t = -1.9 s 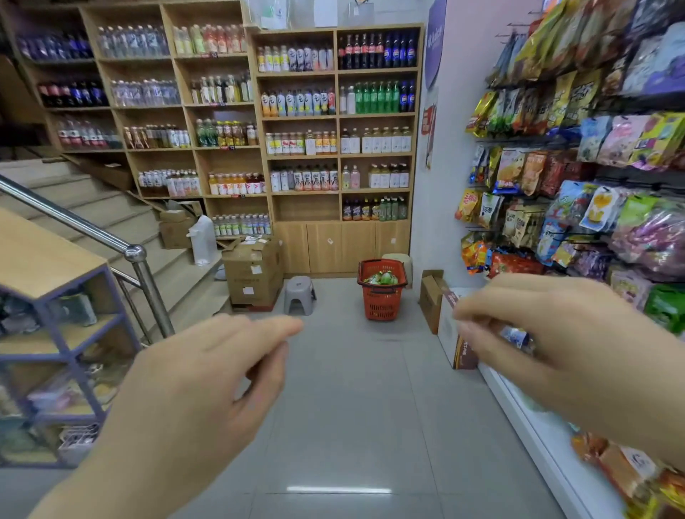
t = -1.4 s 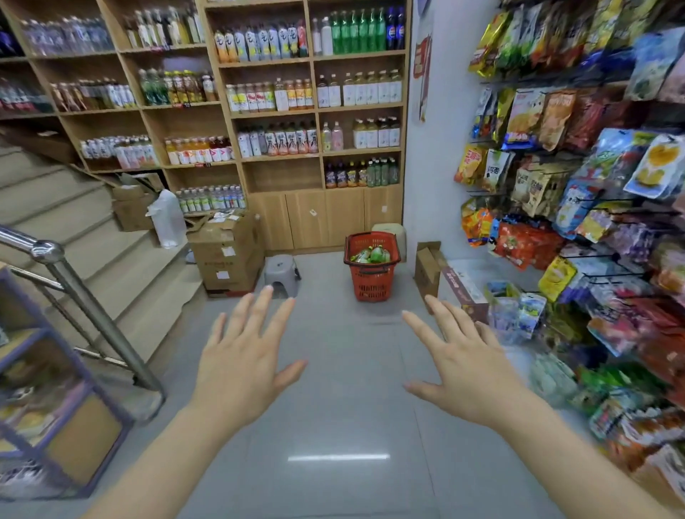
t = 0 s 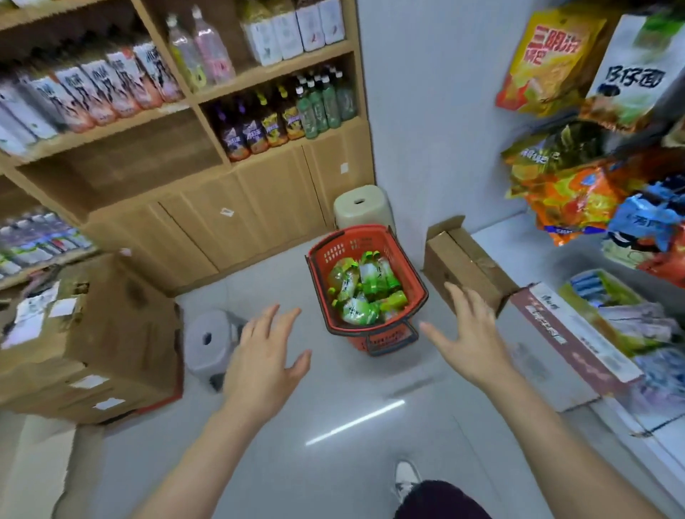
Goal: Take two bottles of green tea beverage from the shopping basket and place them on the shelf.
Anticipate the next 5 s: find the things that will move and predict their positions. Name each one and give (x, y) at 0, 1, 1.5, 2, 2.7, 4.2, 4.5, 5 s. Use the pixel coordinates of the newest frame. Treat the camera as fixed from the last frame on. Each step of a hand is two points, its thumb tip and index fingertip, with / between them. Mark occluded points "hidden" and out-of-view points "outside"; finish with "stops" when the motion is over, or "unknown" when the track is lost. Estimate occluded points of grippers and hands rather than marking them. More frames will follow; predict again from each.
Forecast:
small green tea bottle: hidden (346, 288) (346, 288) (340, 281) (323, 272) (193, 153) (189, 152) hidden
large green tea bottle: hidden (380, 294) (380, 294) (381, 297) (362, 281) (212, 160) (211, 158) hidden
left hand: (308, 347)/(295, 305) (306, 233)/(315, 233) (352, 267)/(363, 260) (337, 263)/(344, 261) (316, 258)/(321, 254) (190, 140)/(186, 135) (182, 143)/(178, 133) (253, 195)/(257, 196)
right hand: (421, 325)/(446, 283) (354, 254)/(348, 265) (358, 260)/(384, 266) (354, 263)/(381, 278) (334, 257)/(354, 265) (188, 165)/(208, 154) (189, 168)/(211, 153) (267, 208)/(270, 206)

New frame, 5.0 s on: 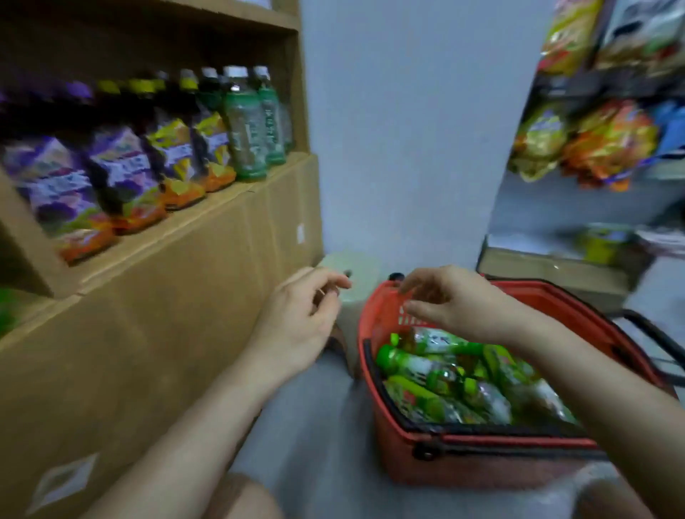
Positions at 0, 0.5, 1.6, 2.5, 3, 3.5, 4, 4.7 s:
large plum green tea bottle: hidden hidden (452, 386) (325, 301) hidden hidden hidden hidden
large green tea bottle: (524, 401) (524, 401) (547, 425) (435, 278) outside outside outside outside
left hand: (334, 291)/(352, 285) (487, 396)/(489, 371) (465, 409)/(456, 356) (344, 270)/(278, 214) unknown
right hand: (402, 309)/(397, 301) (513, 393)/(525, 359) (571, 452)/(518, 388) (478, 268)/(375, 266) outside outside outside (479, 368)/(481, 342)

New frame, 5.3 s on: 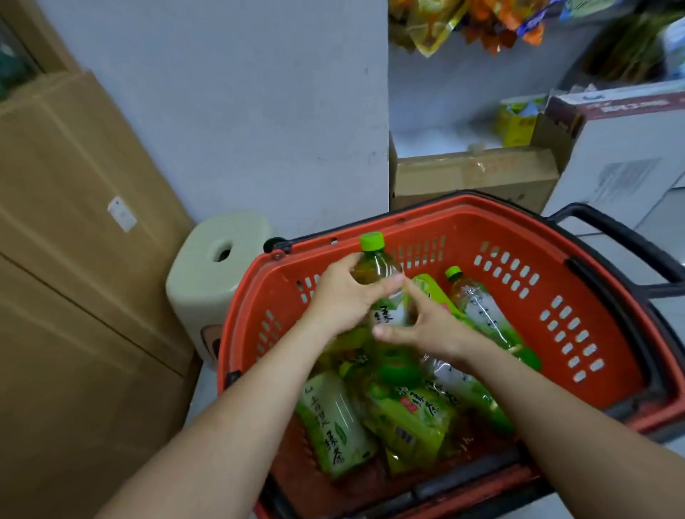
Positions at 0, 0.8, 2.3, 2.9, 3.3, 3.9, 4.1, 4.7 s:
small green tea bottle: (356, 343) (362, 312) hidden hidden hidden hidden hidden hidden
small green tea bottle: (387, 310) (423, 285) hidden hidden hidden hidden hidden hidden
left hand: (405, 272)/(389, 261) (352, 334)/(338, 292) unknown
right hand: (374, 329)/(388, 273) (392, 296)/(424, 249) unknown

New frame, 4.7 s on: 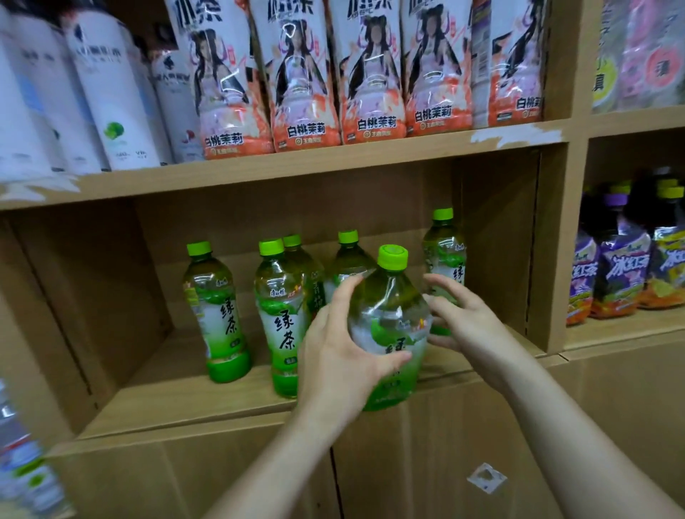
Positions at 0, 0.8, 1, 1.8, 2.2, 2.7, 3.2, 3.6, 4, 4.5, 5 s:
small green tea bottle: (445, 262) (445, 262) (445, 262) (445, 262) (445, 262) (445, 262) (445, 262) (445, 262) (445, 262) (437, 274) (438, 258)
large green tea bottle: (387, 330) (125, 353) (139, 342) (180, 282) stops
large green tea bottle: (349, 265) (370, 293) (337, 301) (110, 365) (123, 355) (157, 324) (174, 309) (164, 308) (156, 318) stops
small green tea bottle: (284, 319) (284, 319) (284, 319) (284, 319) (284, 319) (284, 319) (284, 319) (284, 319) (271, 321) (381, 291) (403, 261)
left hand: (420, 359)/(368, 274) (136, 364)/(73, 311) (146, 350)/(81, 306) (87, 406)/(77, 301) (114, 378)/(99, 296) (131, 345)/(137, 280) (119, 340)/(150, 294) (107, 337)/(130, 297) (289, 343)/(252, 301) (402, 312)/(373, 300) (410, 281)/(392, 264)
right hand: (419, 298)/(416, 276) (331, 290)/(387, 233) (290, 303)/(353, 219) (56, 351)/(113, 293) (166, 332)/(177, 284) (200, 339)/(238, 298) (211, 338)/(233, 306) (201, 357)/(209, 305) (360, 318)/(364, 294) (422, 301)/(447, 276) (431, 269)/(449, 255)

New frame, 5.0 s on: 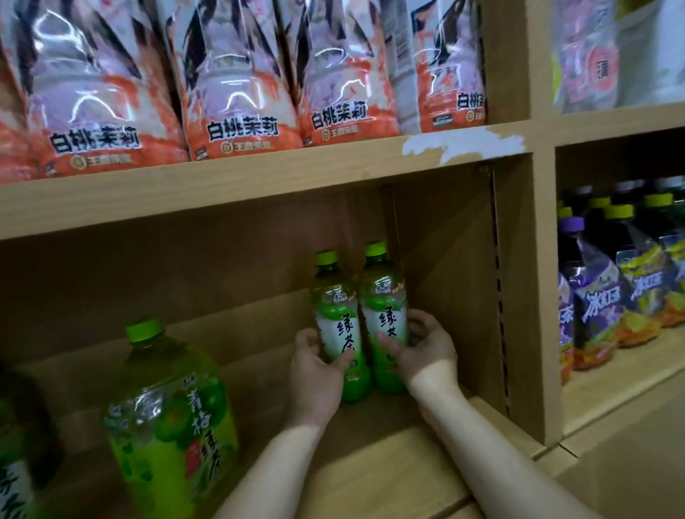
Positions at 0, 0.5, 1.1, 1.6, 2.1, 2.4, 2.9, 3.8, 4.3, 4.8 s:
small green tea bottle: (385, 318) (387, 306) (386, 296) (392, 289) (382, 301) stops
large plum green tea bottle: (171, 423) (171, 423) (171, 423) (171, 423) (171, 423) (177, 409) (160, 373) (148, 396) stops
small green tea bottle: (13, 460) (13, 460) (13, 460) (13, 460) (13, 460) (30, 474) (86, 442) (377, 340) (404, 303) (412, 302)
small green tea bottle: (340, 326) (346, 313) (351, 304) (360, 303) (354, 306) stops
left hand: (353, 355)/(326, 334) (350, 342)/(346, 322) (356, 354)/(352, 307) (345, 346)/(358, 301) outside (33, 513)/outside (66, 485)/(58, 451) (369, 408)/(343, 349) (404, 369)/(391, 328) (351, 404)/(365, 393)
right hand: (377, 335)/(398, 312) (396, 334)/(398, 316) (383, 340)/(394, 308) (382, 336)/(389, 293) (144, 477)/(223, 356) (107, 478)/(203, 348) (133, 415)/(178, 365) (371, 359)/(389, 332) (411, 358)/(413, 318) (406, 382)/(400, 352)

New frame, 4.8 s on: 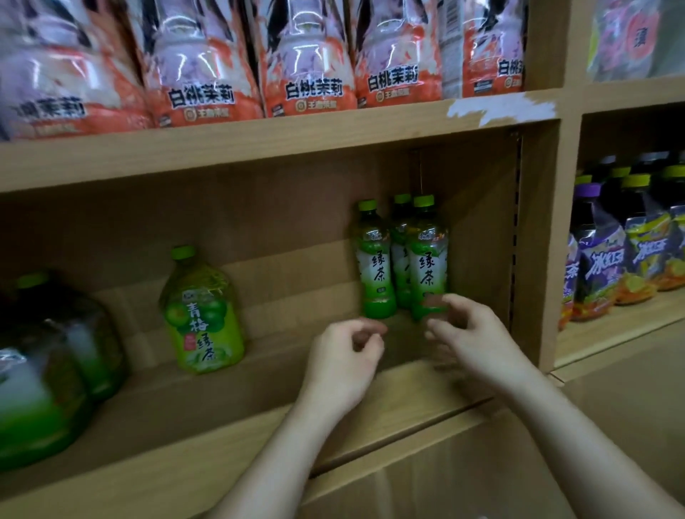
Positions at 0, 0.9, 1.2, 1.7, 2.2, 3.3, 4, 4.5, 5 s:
small green tea bottle: hidden hidden hidden hidden hidden outside (293, 385) (290, 335) (332, 314)
small plum green tea bottle: hidden hidden hidden hidden hidden outside (409, 284) (392, 328) (422, 312)

